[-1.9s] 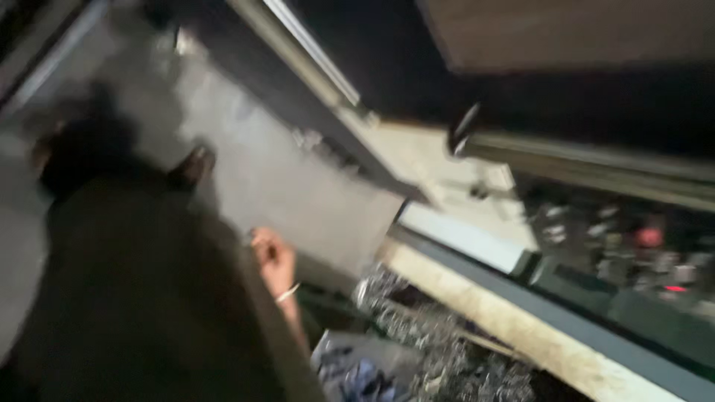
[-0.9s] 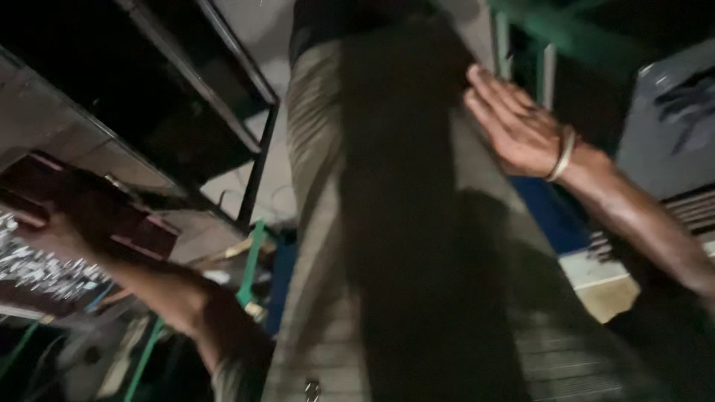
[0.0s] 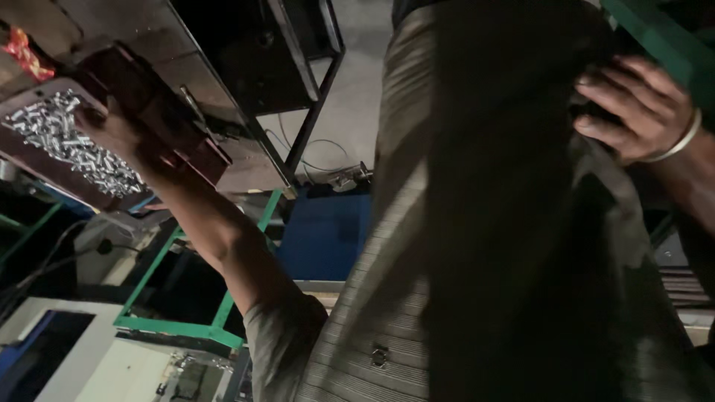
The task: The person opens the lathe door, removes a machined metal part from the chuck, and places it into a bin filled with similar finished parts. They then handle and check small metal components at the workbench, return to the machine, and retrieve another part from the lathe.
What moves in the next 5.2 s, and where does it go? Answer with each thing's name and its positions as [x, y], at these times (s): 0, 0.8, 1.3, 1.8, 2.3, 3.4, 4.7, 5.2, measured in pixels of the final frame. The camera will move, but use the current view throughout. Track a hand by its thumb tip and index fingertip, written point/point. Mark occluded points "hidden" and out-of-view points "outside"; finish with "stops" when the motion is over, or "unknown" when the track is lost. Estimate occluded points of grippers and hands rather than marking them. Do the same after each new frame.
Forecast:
left hand: [31, 121]/[76, 78] [30, 96]/[95, 58] [32, 79]/[100, 43] [40, 95]/[101, 63] [40, 105]/[83, 78] [91, 76]/[90, 80] unknown
right hand: [589, 134]/[576, 124] [589, 153]/[576, 147] [584, 156]/[574, 147] [588, 150]/[576, 147] [589, 152]/[576, 141] [609, 98]/[591, 90] [583, 41]/[586, 9] outside

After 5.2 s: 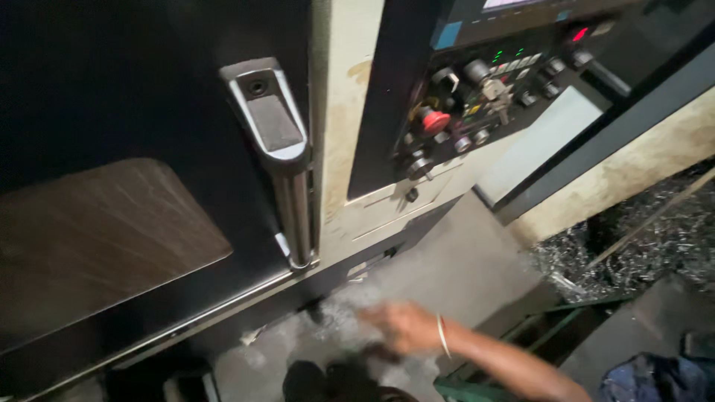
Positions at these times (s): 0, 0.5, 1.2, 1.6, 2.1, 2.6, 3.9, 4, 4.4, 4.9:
black sliding lathe door with window and handle: [134, 201] [129, 200] outside outside outside outside outside stops
small machined metal part with swarf: hidden hidden hidden hidden [75, 93] [191, 212] [237, 281] [242, 283] [391, 226] [368, 226]
round steel lathe chuck: hidden hidden hidden [24, 177] [24, 177] [24, 177] [5, 182] [6, 186] [22, 185] [22, 185]
right hand: [389, 349]/[369, 316] [304, 239]/[306, 232] [199, 213]/[197, 216] [109, 84]/[109, 83] [66, 71]/[67, 81] [182, 215]/[186, 208] [233, 292]/[233, 275] [243, 290]/[244, 266] [387, 235]/[434, 201] [367, 238]/[375, 203]

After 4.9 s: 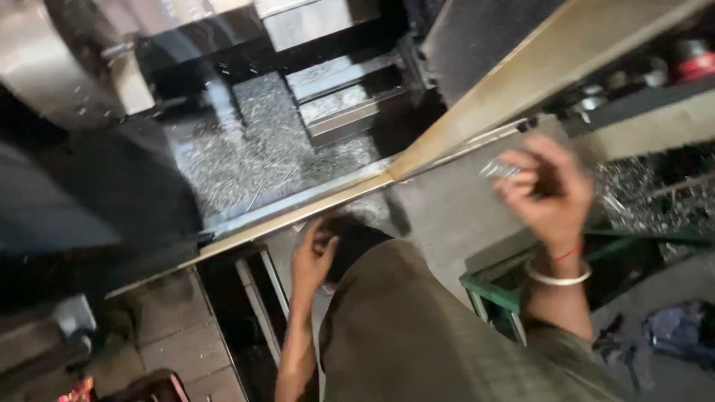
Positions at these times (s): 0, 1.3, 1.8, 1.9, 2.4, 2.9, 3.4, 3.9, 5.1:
black sliding lathe door with window and handle: [45, 301] [45, 301] [45, 301] [45, 301] [45, 301] [45, 301] [45, 301] [45, 301] [44, 225]
small machined metal part with swarf: [500, 170] [266, 188] [254, 173] [251, 171] [238, 180] [209, 199] [212, 218] outside hidden
left hand: [335, 239]/[319, 217] [276, 193]/[252, 187] [263, 181]/[241, 165] [259, 182]/[239, 166] [246, 192]/[231, 174] [217, 200]/[202, 195] [222, 220]/[205, 216] [156, 335]/[124, 361] [175, 296]/[164, 288]
right hand: [493, 183]/[521, 143] [280, 192]/[278, 180] [269, 180]/[268, 167] [265, 179]/[265, 165] [257, 185]/[235, 173] [160, 73]/[161, 64] [161, 53]/[160, 57] [157, 53]/[151, 53] [441, 173]/[451, 162]

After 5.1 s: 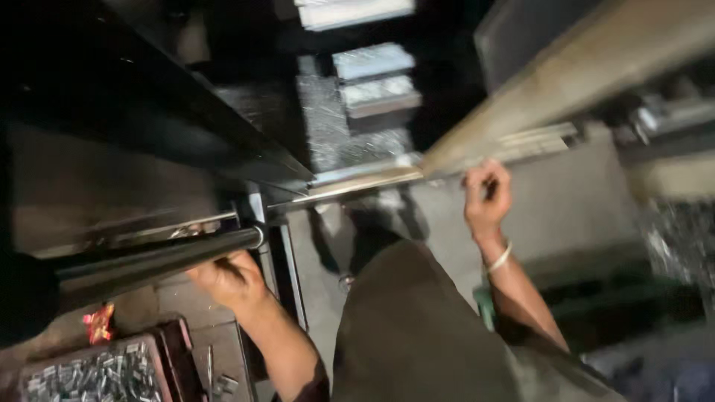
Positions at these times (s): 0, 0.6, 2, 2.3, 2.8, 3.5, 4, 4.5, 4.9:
black sliding lathe door with window and handle: [101, 156] [196, 113] stops
small machined metal part with swarf: hidden [306, 284] [259, 334] [225, 382] [218, 393] [233, 388] [226, 397] outside outside
left hand: [198, 243]/[191, 234] [308, 286]/[306, 281] [267, 336]/[257, 330] [226, 394]/[216, 396] outside [241, 396]/outside [243, 401]/outside [245, 400]/outside [252, 397]/outside
right hand: [472, 176]/[485, 166] [562, 148]/[595, 124] [265, 322]/[249, 323] [241, 370]/[212, 383] [230, 376]/[209, 389] [245, 375]/[221, 392] [233, 393]/[212, 401] outside outside

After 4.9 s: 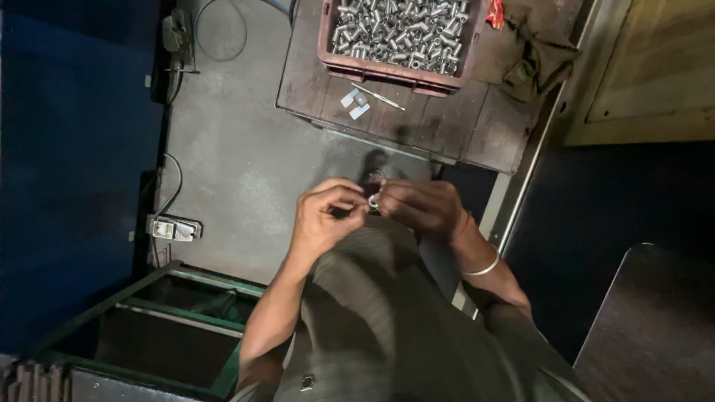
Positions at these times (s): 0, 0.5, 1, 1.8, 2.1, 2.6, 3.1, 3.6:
small machined metal part with swarf: [374, 202] [372, 203] [362, 202] [325, 183] [346, 195] [391, 220] hidden hidden
left hand: [363, 209]/[362, 201] [357, 206]/[356, 202] [356, 212]/[357, 193] [321, 190]/[320, 181] [335, 188]/[339, 186] [317, 185]/[322, 191] [294, 253]/[291, 261] [278, 223]/[274, 228]
right hand: [384, 207]/[386, 205] [372, 204]/[379, 193] [377, 210]/[370, 201] [351, 193]/[349, 165] [341, 199]/[336, 185] [410, 218]/[406, 211] [414, 163]/[415, 154] [452, 129]/[454, 115]

